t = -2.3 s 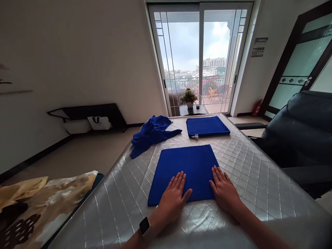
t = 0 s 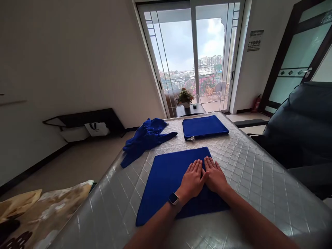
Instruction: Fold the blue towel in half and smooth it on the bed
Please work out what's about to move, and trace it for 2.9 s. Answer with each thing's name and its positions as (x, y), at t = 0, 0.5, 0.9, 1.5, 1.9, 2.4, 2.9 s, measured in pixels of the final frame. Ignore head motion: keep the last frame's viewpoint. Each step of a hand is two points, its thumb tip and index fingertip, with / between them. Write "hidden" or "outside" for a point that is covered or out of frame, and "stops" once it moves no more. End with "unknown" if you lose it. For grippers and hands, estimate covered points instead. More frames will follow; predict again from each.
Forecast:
left hand: (207, 173)/(203, 161) (164, 170)/(160, 162) (164, 170)/(158, 162) (164, 171)/(158, 163) (164, 170)/(157, 162) (207, 156)/(203, 149) (167, 159)/(165, 154)
right hand: (203, 170)/(204, 159) (202, 169)/(205, 159) (203, 170)/(206, 160) (200, 157)/(203, 149) stops

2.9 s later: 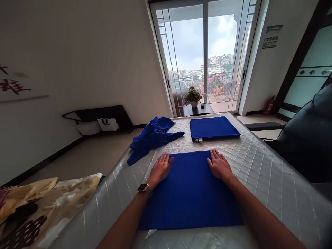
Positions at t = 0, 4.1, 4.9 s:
folded blue towel: (191, 187) (211, 119) (211, 122)
left hand: (174, 160)/(171, 154) (179, 98)/(179, 101) (193, 136)/(195, 136)
right hand: (208, 159)/(211, 150) (242, 94)/(238, 96) (235, 132)/(232, 131)

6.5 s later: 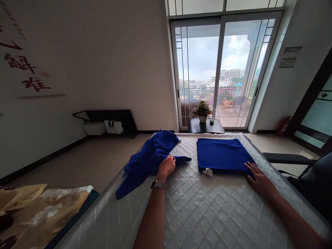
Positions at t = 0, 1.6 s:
right hand: (247, 174)/(245, 163) (238, 198)/(230, 194)

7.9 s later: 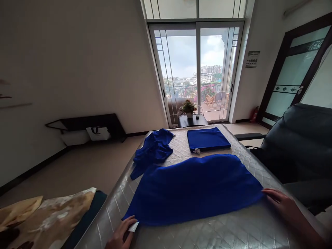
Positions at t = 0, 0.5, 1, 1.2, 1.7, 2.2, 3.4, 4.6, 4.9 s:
long blue towel with tag: (195, 189) (196, 196) (198, 204) (197, 203) (196, 198) (197, 203) stops

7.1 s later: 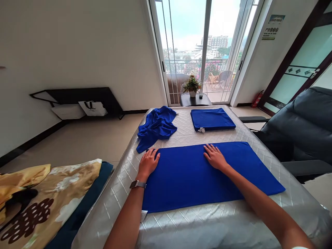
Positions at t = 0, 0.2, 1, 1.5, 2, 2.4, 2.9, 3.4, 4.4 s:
right hand: (204, 154)/(204, 146) (225, 149)/(225, 143) (238, 146)/(238, 141) (228, 144)/(228, 139) (174, 162)/(174, 152) (202, 154)/(201, 146) (240, 146)/(242, 142) (240, 146)/(241, 141) (167, 173)/(173, 159)

